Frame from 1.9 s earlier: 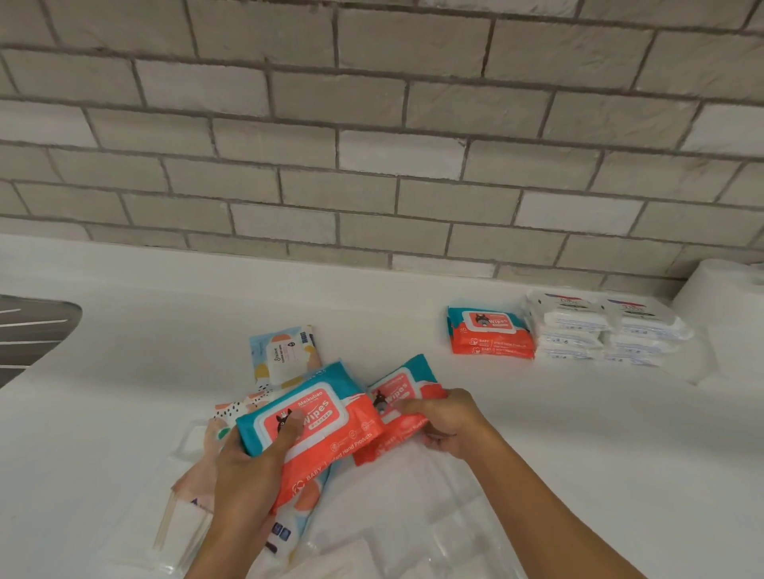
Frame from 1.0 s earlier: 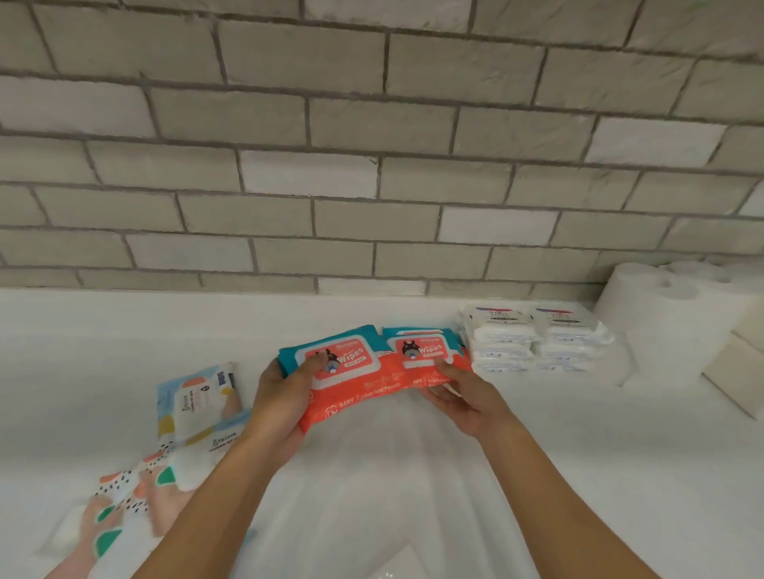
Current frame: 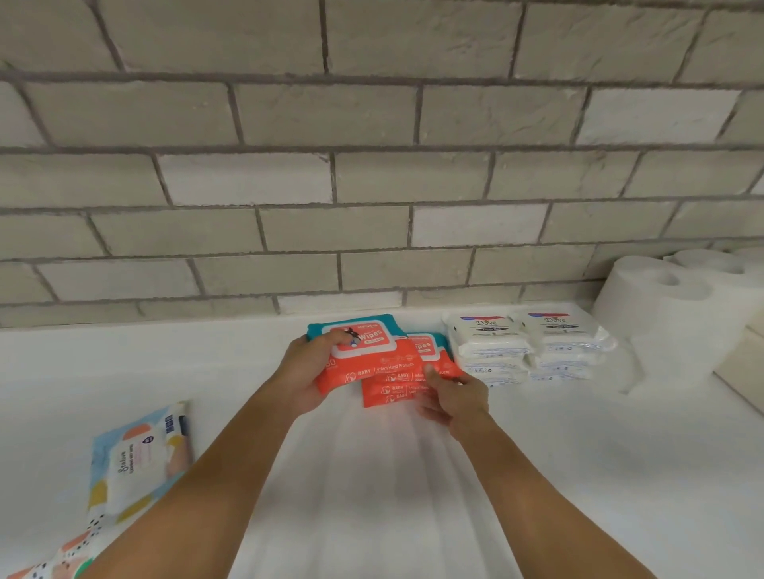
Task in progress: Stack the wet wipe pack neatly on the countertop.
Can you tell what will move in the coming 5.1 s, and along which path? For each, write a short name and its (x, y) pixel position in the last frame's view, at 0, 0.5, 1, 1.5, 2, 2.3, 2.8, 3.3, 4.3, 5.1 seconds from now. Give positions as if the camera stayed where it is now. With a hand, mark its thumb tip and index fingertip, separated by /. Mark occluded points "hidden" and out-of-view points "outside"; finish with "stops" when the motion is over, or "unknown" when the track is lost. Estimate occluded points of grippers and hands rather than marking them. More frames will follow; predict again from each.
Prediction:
orange and teal wet wipe pack: (364, 352) (391, 350) (415, 345) stops
orange and teal wet wipe pack: (425, 364) (412, 375) stops
pastel patterned wet wipe pack: (149, 516) (149, 516) (149, 516) (149, 516) (149, 516) (149, 516) (149, 516) (149, 516) (149, 516) (241, 481)
pastel patterned wet wipe pack: outside outside outside outside outside outside outside outside (197, 570) (136, 552)
left hand: (359, 335)/(348, 331) (388, 342)/(378, 334) (404, 333)/(381, 321) (387, 341)/(357, 327) (381, 425)/(370, 402) (360, 543)/(355, 515) outside outside outside outside
right hand: (426, 362)/(435, 366) (449, 365)/(445, 372) (432, 367)/(437, 364) (437, 362)/(441, 371) (407, 457)/(410, 461) outside outside outside outside (166, 542)/(261, 454)

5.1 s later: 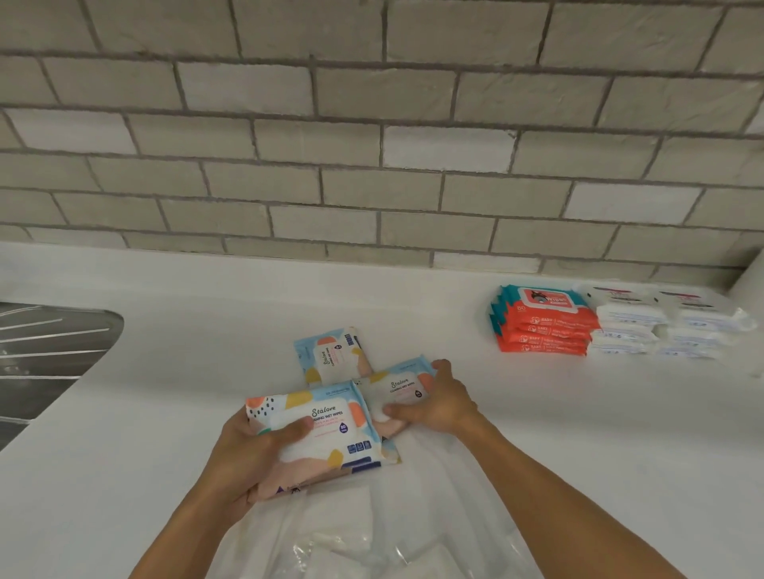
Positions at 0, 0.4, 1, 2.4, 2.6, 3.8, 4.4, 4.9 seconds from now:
pastel patterned wet wipe pack: (398, 394) (410, 389) (440, 380) (454, 321) (452, 323) (454, 339) stops
pastel patterned wet wipe pack: (314, 435) (318, 429) (331, 408) (366, 338) (367, 338) (438, 310) (459, 305) (461, 305)
left hand: (316, 426)/(303, 407) (317, 420)/(309, 404) (330, 402)/(331, 391) (360, 340)/(368, 343) (361, 342)/(367, 342) (421, 320)/(417, 315) (433, 330)/(436, 317) (425, 316)/(409, 311)
right hand: (380, 408)/(429, 369) (414, 397)/(428, 398) (456, 381)/(452, 378) (459, 332)/(459, 323) (462, 337)/(461, 332) (454, 329)/(450, 324) (467, 335)/(479, 323) (476, 348)/(486, 332)

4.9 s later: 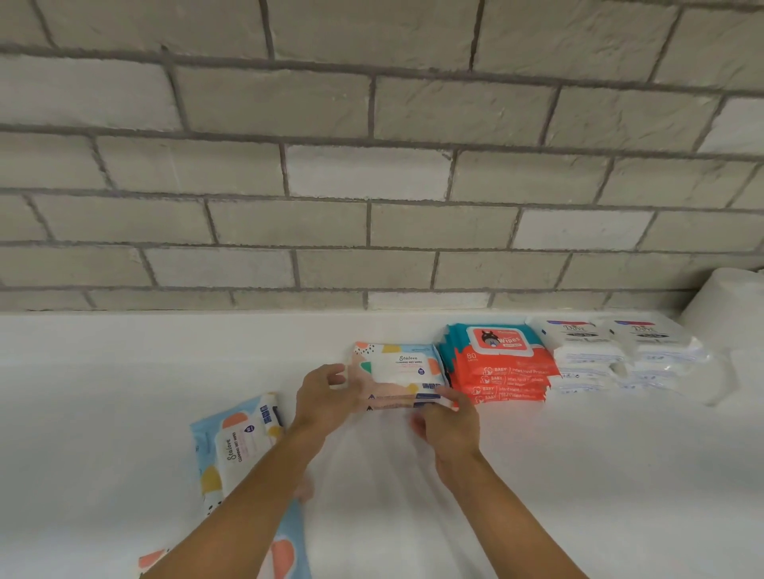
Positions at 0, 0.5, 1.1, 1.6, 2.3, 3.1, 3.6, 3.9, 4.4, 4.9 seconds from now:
pastel patterned wet wipe pack: (399, 370) (389, 397) stops
pastel patterned wet wipe pack: (272, 556) (272, 556) (233, 569) (235, 573) (308, 506) (393, 381) (399, 361) (399, 362) (396, 363) (366, 376)
left hand: (360, 375)/(342, 365) (265, 439)/(265, 425) (233, 575)/(225, 521) outside/(231, 547) (310, 535)/(307, 491) (365, 393)/(355, 383) (370, 375)/(357, 366) (373, 375)/(357, 367) (361, 369)/(340, 360) (275, 386)/(260, 376)
right hand: (422, 411)/(433, 388) (333, 481)/(325, 462) outside/(266, 531) outside/(274, 535) (321, 525)/(321, 479) (404, 387)/(404, 371) (412, 380)/(412, 368) (422, 383)/(421, 377) (422, 386)/(420, 388) (297, 436)/(316, 432)

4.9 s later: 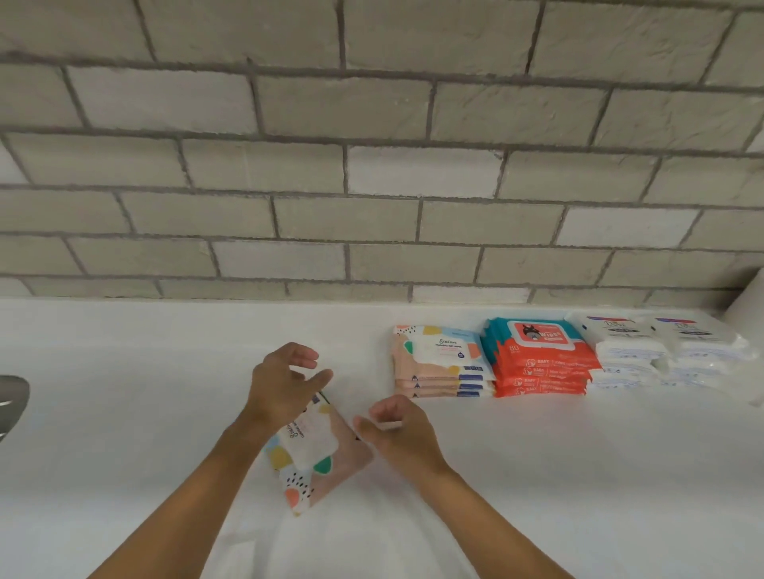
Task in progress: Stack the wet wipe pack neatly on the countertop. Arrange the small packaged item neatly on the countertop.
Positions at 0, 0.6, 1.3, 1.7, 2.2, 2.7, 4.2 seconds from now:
pastel patterned wet wipe pack: (313, 444) (295, 444) (312, 458) (344, 507) (433, 409) (455, 356) (445, 346)
left hand: (331, 370)/(317, 361) (299, 408)/(275, 386) (310, 437)/(312, 415) (343, 459)/(347, 425) (406, 439)/(399, 414) (430, 365)/(395, 345) outside
right hand: (354, 416)/(370, 414) (292, 473)/(329, 408) (319, 464)/(337, 422) (360, 475)/(367, 437) (454, 401)/(465, 379) (479, 376)/(475, 357) outside

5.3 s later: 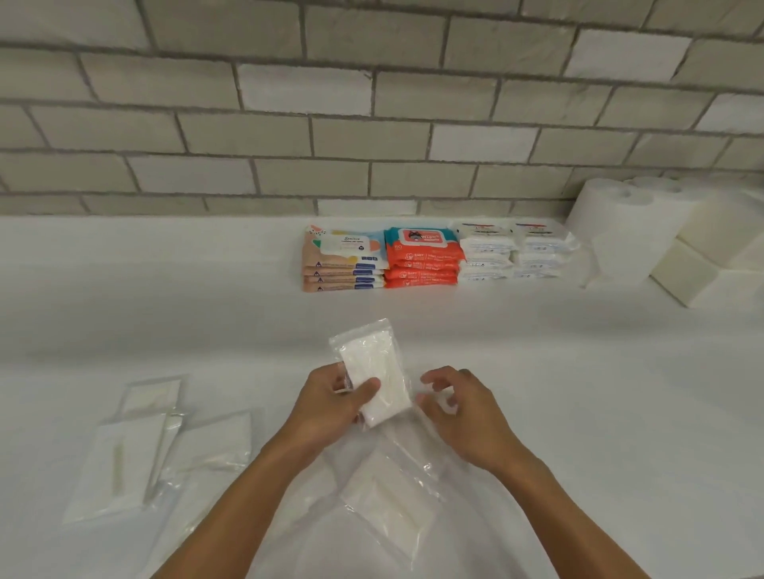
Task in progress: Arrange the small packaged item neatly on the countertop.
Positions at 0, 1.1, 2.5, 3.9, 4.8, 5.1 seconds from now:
small clear packet with white napkin: (372, 372) (224, 284) (231, 277) (242, 278) stops
small clear packet with white napkin: (414, 442) (249, 281) (259, 264) (281, 279) stops
small clear packet with white napkin: hidden hidden hidden hidden (300, 483) (303, 464)
small clear packet with white napkin: (392, 501) (392, 501) (392, 501) (392, 501) (419, 488) (427, 490)
left hand: (376, 379)/(378, 372) (218, 281)/(213, 278) (237, 282)/(235, 263) (241, 314)/(244, 299) (317, 491)/(306, 424) (310, 462)/(302, 417)
right hand: (417, 397)/(422, 377) (302, 302)/(281, 290) (266, 288)/(267, 270) (303, 311)/(301, 298) (354, 514)/(382, 430) (366, 496)/(390, 461)

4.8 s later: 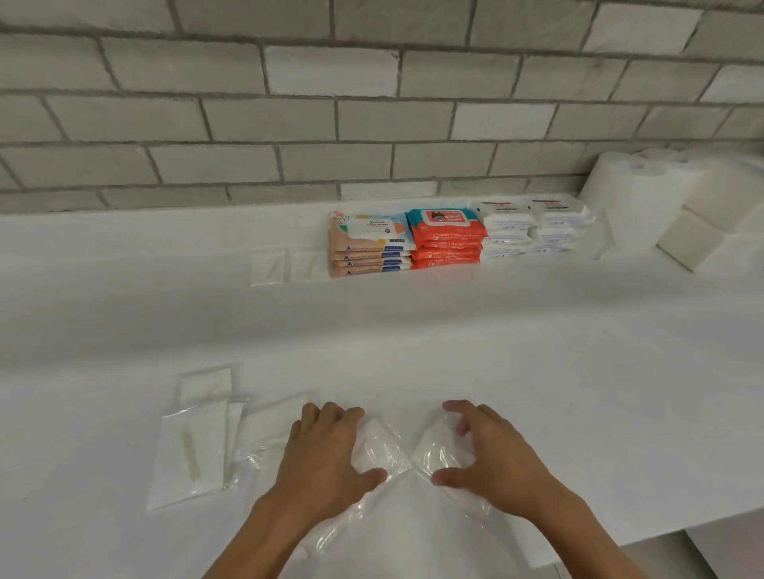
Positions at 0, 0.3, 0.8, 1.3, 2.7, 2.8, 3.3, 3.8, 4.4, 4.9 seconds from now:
small clear packet with white napkin: (375, 454) (374, 436) (317, 382) (242, 285) (264, 265) stops
small clear packet with white napkin: (448, 460) (456, 460) (412, 376) (330, 281) (306, 259) stops
left hand: (390, 460)/(367, 400) (379, 434)/(361, 395) (307, 374)/(306, 358) (236, 275)/(216, 257) (273, 281)/(270, 264) (274, 281)/(274, 266) (260, 281)/(273, 279) (268, 283)/(274, 268) (302, 384)/(308, 368) (306, 446)/(309, 417)
right hand: (428, 478)/(440, 401) (434, 461)/(452, 428) (405, 352)/(415, 337) (321, 280)/(320, 266) (309, 276)/(299, 263) (307, 274)/(301, 263) (308, 308)/(306, 286) (303, 272)/(300, 263) (335, 366)/(332, 357) (323, 502)/(329, 404)

